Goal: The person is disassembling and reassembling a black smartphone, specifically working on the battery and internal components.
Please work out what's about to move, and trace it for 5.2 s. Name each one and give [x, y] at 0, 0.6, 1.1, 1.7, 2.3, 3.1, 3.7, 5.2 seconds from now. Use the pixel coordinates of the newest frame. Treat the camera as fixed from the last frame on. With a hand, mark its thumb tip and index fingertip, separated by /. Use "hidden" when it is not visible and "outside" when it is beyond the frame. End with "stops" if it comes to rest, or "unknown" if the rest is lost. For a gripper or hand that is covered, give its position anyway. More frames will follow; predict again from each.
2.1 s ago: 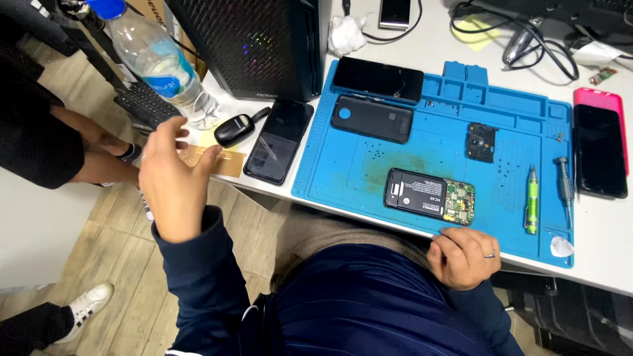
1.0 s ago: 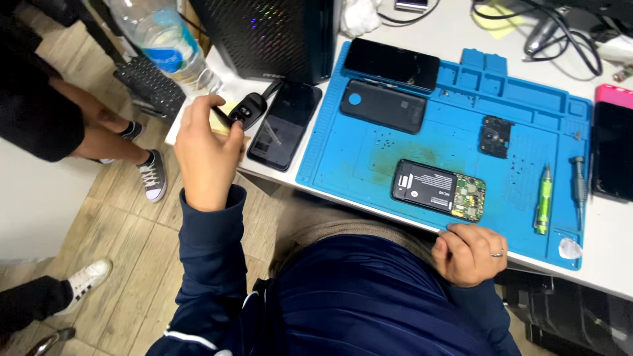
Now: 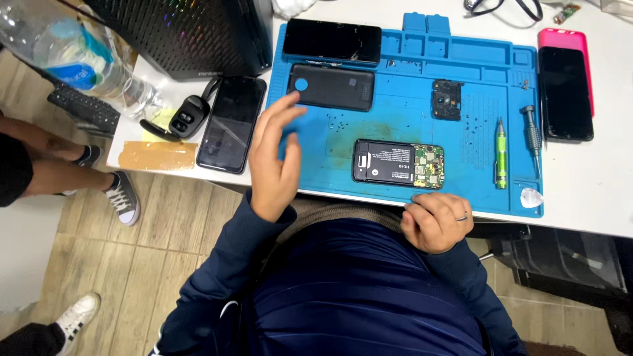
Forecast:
green precision screwdriver: [500, 154] [500, 154] [526, 148] [514, 154] [528, 157] [519, 163] [540, 166] [530, 164]
left hand: [290, 135]/[307, 111] [299, 162]/[317, 175] [292, 163]/[309, 172] [318, 143]/[325, 133] [325, 146]/[326, 147] [331, 146]/[317, 165] stops
right hand: [402, 214]/[406, 205] [496, 161]/[515, 165] [522, 158]/[532, 162] [517, 159]/[529, 164] [532, 161]/[548, 167] [532, 163]/[540, 169] [551, 172]/[562, 174] [542, 169]/[552, 174]

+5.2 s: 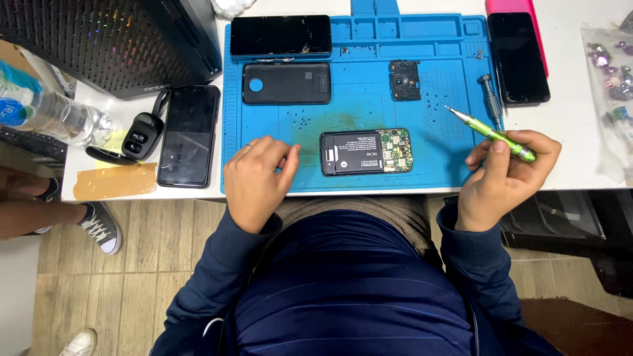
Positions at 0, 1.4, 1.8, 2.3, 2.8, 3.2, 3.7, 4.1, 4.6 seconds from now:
green precision screwdriver: [492, 134] [338, 91] [336, 94] [356, 90] [351, 99] [349, 99] [348, 99] [340, 100] [317, 101]
right hand: [501, 138]/[512, 141] [344, 89]/[345, 84] [343, 90]/[345, 85] [361, 81]/[368, 78] [350, 89]/[356, 91] [348, 91]/[353, 93] [345, 93]/[349, 94] [333, 96]/[340, 93] [325, 97]/[313, 64]

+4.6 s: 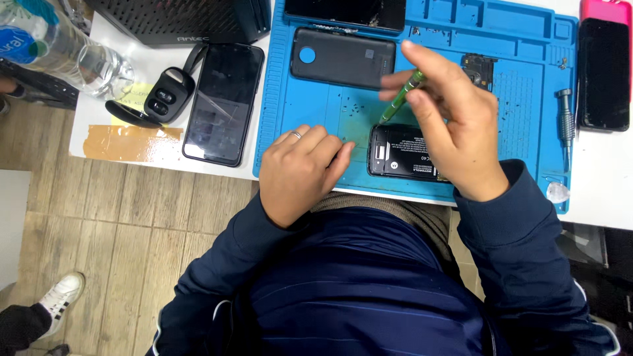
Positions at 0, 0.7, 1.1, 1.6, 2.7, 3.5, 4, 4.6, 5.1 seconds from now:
green precision screwdriver: [402, 96] [400, 99] [339, 124] [303, 137] [406, 85] [400, 91] [400, 96] stops
left hand: [351, 140]/[330, 159] [351, 140]/[332, 157] [351, 141]/[332, 157] [358, 196]/[327, 201] [355, 190]/[326, 196] stops
right hand: [410, 92]/[408, 49] [407, 98]/[405, 55] [377, 115]/[369, 106] [322, 128]/[323, 115] [406, 82]/[430, 49] [397, 91]/[415, 59] [388, 95]/[409, 63] [385, 99]/[404, 68] [402, 100]/[407, 66]

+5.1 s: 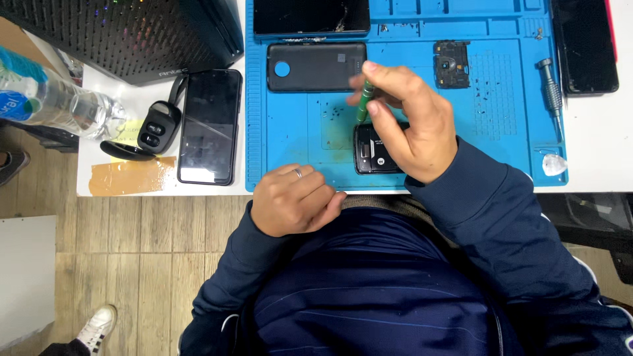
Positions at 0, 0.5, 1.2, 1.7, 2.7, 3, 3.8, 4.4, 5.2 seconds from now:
green precision screwdriver: [365, 98] [362, 101] [381, 87] [374, 65] [403, 94] [399, 96] [389, 100] stops
right hand: [372, 101]/[367, 69] [365, 104]/[365, 78] [373, 89]/[403, 47] [365, 69]/[401, 33] [397, 97]/[429, 62] [395, 99]/[423, 66] [389, 105]/[404, 73] [392, 104]/[401, 74] [396, 102]/[405, 75]

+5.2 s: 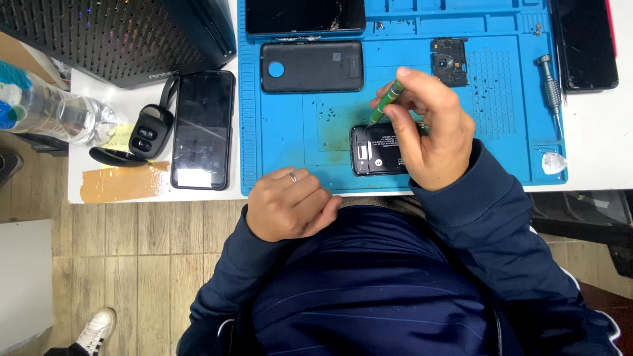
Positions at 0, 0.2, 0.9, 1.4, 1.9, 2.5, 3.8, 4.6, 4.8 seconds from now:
right hand: [393, 103]/[402, 76] [393, 105]/[402, 80] [384, 111]/[391, 90] [387, 110]/[395, 86] [386, 109]/[396, 86] [388, 109]/[397, 83] [387, 109]/[401, 80] stops

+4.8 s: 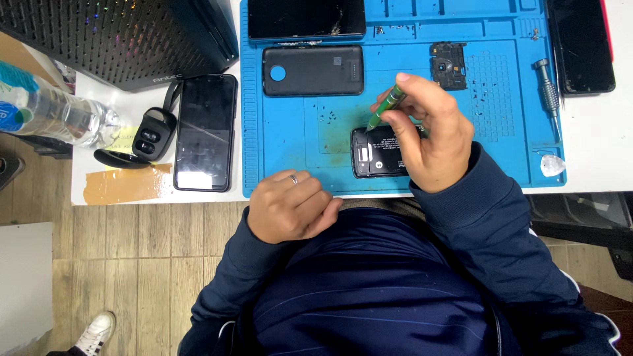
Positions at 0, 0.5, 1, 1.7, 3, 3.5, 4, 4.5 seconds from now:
green precision screwdriver: [386, 107] [386, 106] [400, 99] [394, 102] [385, 109] [382, 108] [373, 113] [375, 124]
left hand: [338, 194]/[314, 207] [358, 163]/[355, 129] [362, 157]/[361, 131] [361, 157]/[361, 131] [361, 156]/[359, 132] [361, 158]/[359, 132] [361, 158]/[359, 137] [356, 156]/[356, 131]
right hand: [390, 111]/[403, 82] [391, 110]/[405, 80] [406, 100]/[425, 69] [398, 105]/[413, 74] [384, 115]/[397, 88] [385, 110]/[393, 83] [363, 122]/[369, 95] [370, 132]/[379, 114]

